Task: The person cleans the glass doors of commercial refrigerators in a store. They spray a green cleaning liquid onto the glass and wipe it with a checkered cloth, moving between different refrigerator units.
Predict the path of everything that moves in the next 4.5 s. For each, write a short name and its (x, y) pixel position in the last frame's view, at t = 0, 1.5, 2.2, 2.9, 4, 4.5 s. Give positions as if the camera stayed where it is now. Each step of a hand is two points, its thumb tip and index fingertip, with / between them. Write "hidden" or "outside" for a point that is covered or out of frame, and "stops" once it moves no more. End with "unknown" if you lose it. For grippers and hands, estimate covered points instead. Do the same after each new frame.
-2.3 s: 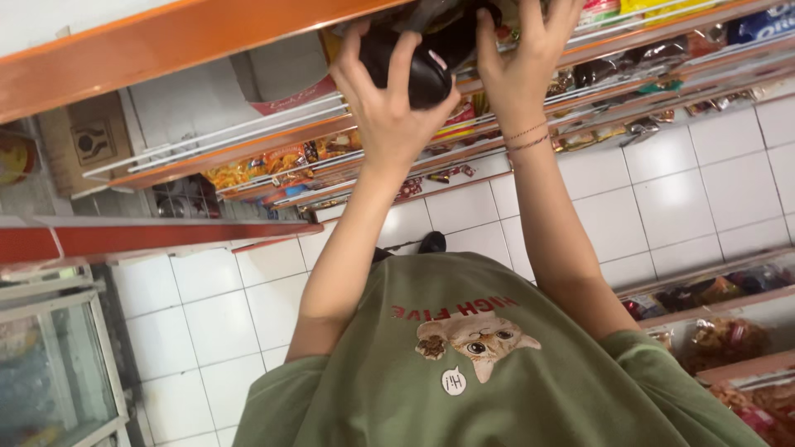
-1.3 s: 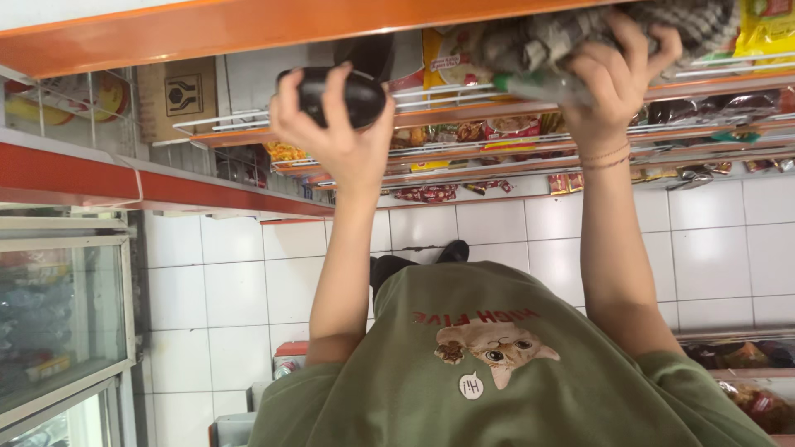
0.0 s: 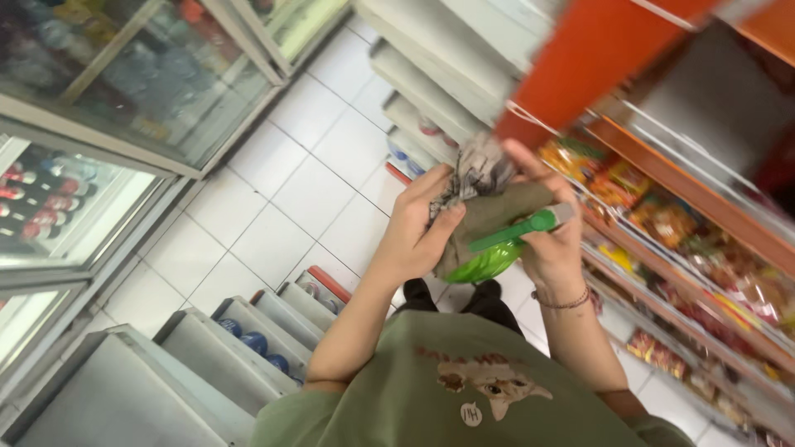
black and white checkered cloth: (478, 170) outside outside outside stops
olive-grey wiping cloth: (491, 215) outside outside outside hidden hidden
green spray bottle: (491, 255) (23, 299) (63, 330) outside outside outside
left hand: (462, 209)/(464, 184) (45, 290)/outside (60, 328)/(5, 366) outside unknown
right hand: (524, 231)/(531, 208) outside outside outside outside outside

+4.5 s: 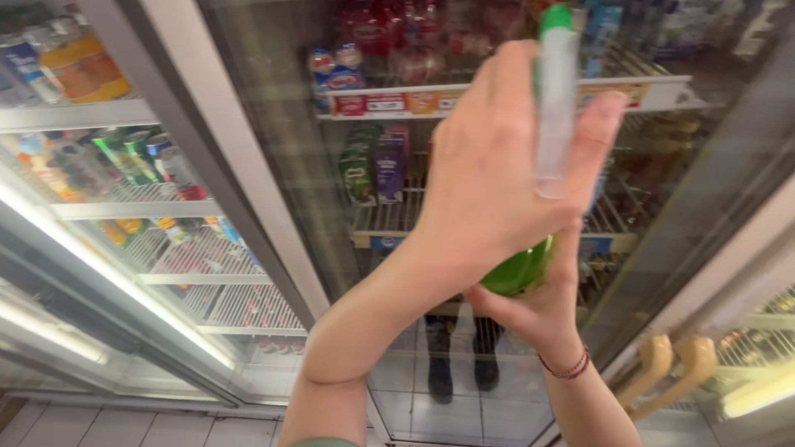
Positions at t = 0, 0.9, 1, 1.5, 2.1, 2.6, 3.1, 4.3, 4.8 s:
green spray bottle: (515, 248) (553, 360) (549, 383) outside outside outside hidden hidden hidden
left hand: (619, 108)/(546, 82) (464, 309)/(452, 295) (493, 335)/(474, 319) (581, 411)/(563, 379) outside outside unknown
right hand: (468, 283)/(539, 190) (580, 423)/(584, 345) (589, 420)/(588, 354) (642, 423)/(640, 376) outside/(535, 409) outside outside unknown

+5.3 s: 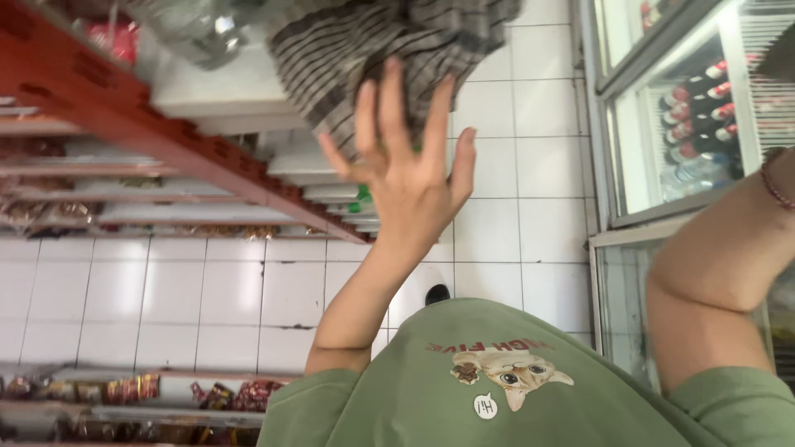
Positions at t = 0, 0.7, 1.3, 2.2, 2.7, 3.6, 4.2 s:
olive-grey wiping cloth: (778, 60) outside outside hidden hidden hidden hidden
left hand: (470, 129)/(451, 89) outside outside unknown
right hand: (675, 27)/(690, 6) outside unknown

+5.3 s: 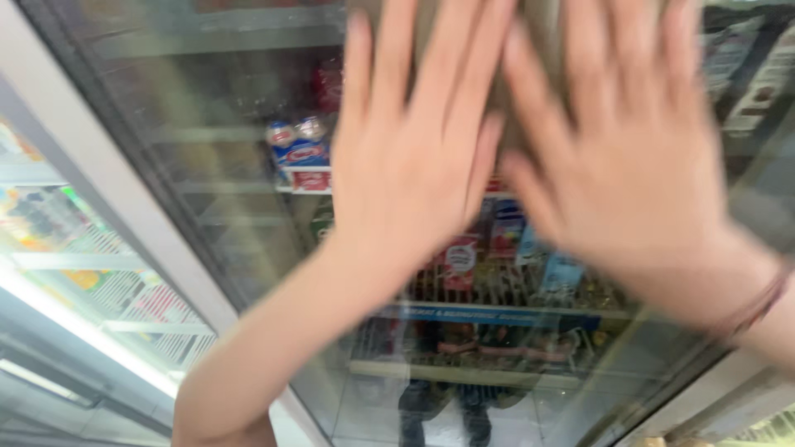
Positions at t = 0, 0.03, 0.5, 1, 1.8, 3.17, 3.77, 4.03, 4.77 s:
olive-grey wiping cloth: (512, 56) (501, 50) (381, 219) (260, 191) (265, 264) (348, 312) (522, 360) hidden hidden
left hand: (487, 125)/(488, 25) (480, 106)/(476, 13) (350, 259)/(353, 203) (235, 206)/(233, 155) (256, 266)/(256, 238) (404, 332)/(383, 299) (533, 371)/(551, 349) unknown
right hand: (516, 163)/(527, 53) (511, 146)/(525, 36) (378, 292)/(381, 224) (274, 247)/(268, 174) (272, 286)/(272, 241) (619, 428)/(616, 402) (755, 437)/(735, 410) (781, 442)/(761, 418) outside/(784, 425)

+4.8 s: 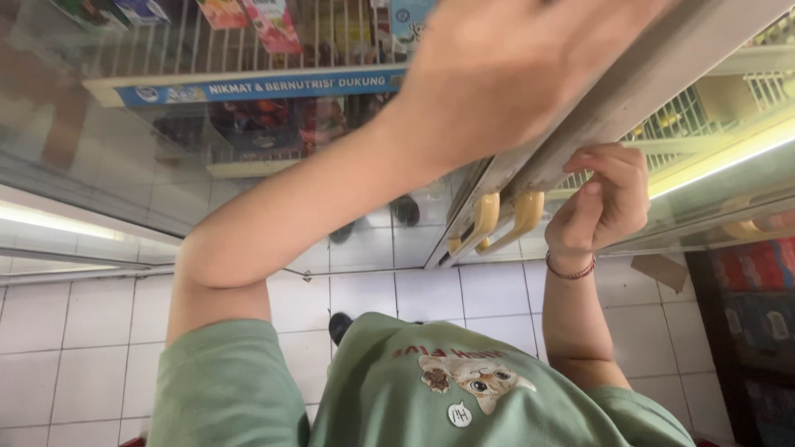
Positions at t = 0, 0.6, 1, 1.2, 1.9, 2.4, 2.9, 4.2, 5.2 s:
olive-grey wiping cloth: hidden (381, 133) (390, 216) (354, 217) (282, 220) (252, 230) (161, 178) (239, 245) (356, 255)
left hand: (556, 43)/outside (368, 168)/(401, 154) (385, 231)/(413, 216) (352, 228)/(378, 217) (275, 234)/(296, 222) (253, 248)/(271, 236) (171, 210)/(181, 194) (264, 250)/(258, 241) (350, 261)/(364, 257)
right hand: (591, 179)/(585, 158) (512, 204)/(502, 191) (452, 223)/(445, 213) (427, 228)/(420, 224) (331, 268)/(321, 264) (292, 296)/(283, 290) (265, 268)/(257, 264) (362, 259)/(366, 254) (373, 270)/(386, 273)

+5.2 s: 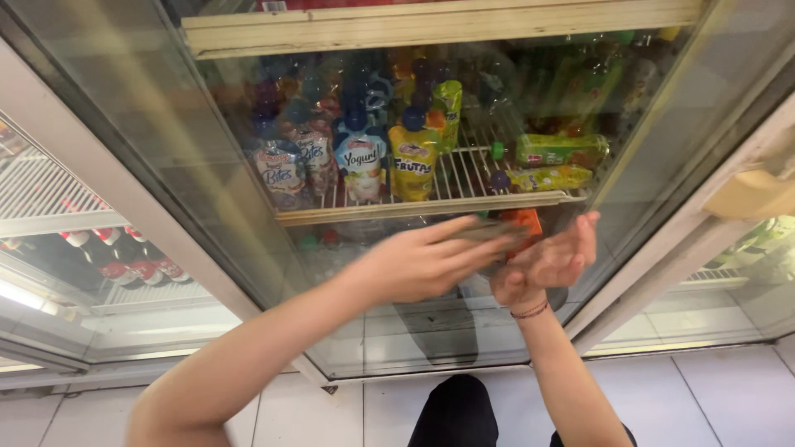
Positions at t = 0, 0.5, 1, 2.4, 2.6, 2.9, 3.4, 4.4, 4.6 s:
olive-grey wiping cloth: (484, 232) (644, 134) hidden (471, 334) (447, 316) (416, 294) (385, 326) (342, 369) (354, 366)
left hand: (465, 253)/(507, 230) (607, 188)/(673, 154) (680, 83)/(750, 24) (467, 338)/(491, 333) (406, 278)/(423, 268) (405, 319)/(420, 306) (298, 291)/(304, 276) (345, 388)/(356, 372) (355, 382)/(370, 367)
right hand: (525, 272)/(586, 257) (599, 286)/(672, 251) (655, 318)/(723, 288) (528, 372)/(538, 347) (499, 371)/(505, 348) (465, 366)/(469, 348) (427, 367)/(423, 354) (442, 402)/(438, 389) (453, 400)/(447, 387)

